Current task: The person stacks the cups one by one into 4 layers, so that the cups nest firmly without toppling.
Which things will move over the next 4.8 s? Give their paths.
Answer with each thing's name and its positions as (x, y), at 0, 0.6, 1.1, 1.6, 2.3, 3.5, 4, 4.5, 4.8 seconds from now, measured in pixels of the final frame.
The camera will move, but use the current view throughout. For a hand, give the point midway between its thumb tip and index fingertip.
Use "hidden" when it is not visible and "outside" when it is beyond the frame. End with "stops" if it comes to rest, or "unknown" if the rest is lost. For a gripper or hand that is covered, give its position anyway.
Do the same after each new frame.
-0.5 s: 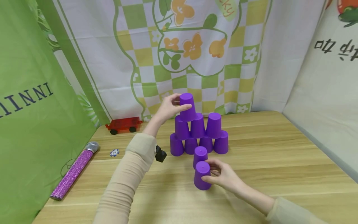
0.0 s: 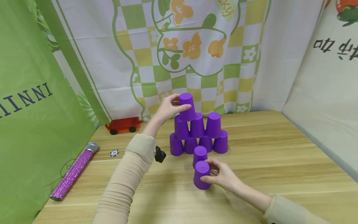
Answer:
purple plastic cup: (202, 175) (203, 175) (214, 168) (234, 147) (237, 110) (207, 105) stops
left hand: (191, 102) (187, 101) (175, 104) (168, 117) (174, 133) (194, 144) (202, 148) (204, 151) (204, 153)
right hand: (204, 169) (205, 169) (216, 161) (237, 139) (240, 104) (209, 99) stops

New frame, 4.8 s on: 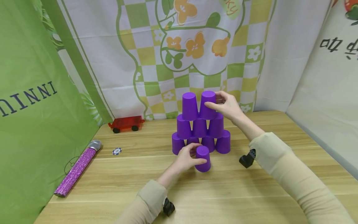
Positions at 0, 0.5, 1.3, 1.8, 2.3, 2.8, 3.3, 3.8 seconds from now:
purple plastic cup: (202, 159) (203, 159) (194, 152) (187, 134) (181, 110) (186, 87) (192, 76) (198, 79)
left hand: (206, 152) (206, 153) (198, 145) (189, 127) (183, 102) (188, 78) (195, 68) (202, 72)
right hand: (211, 101) (214, 100) (231, 108) (233, 123) (229, 134) (226, 136) stops

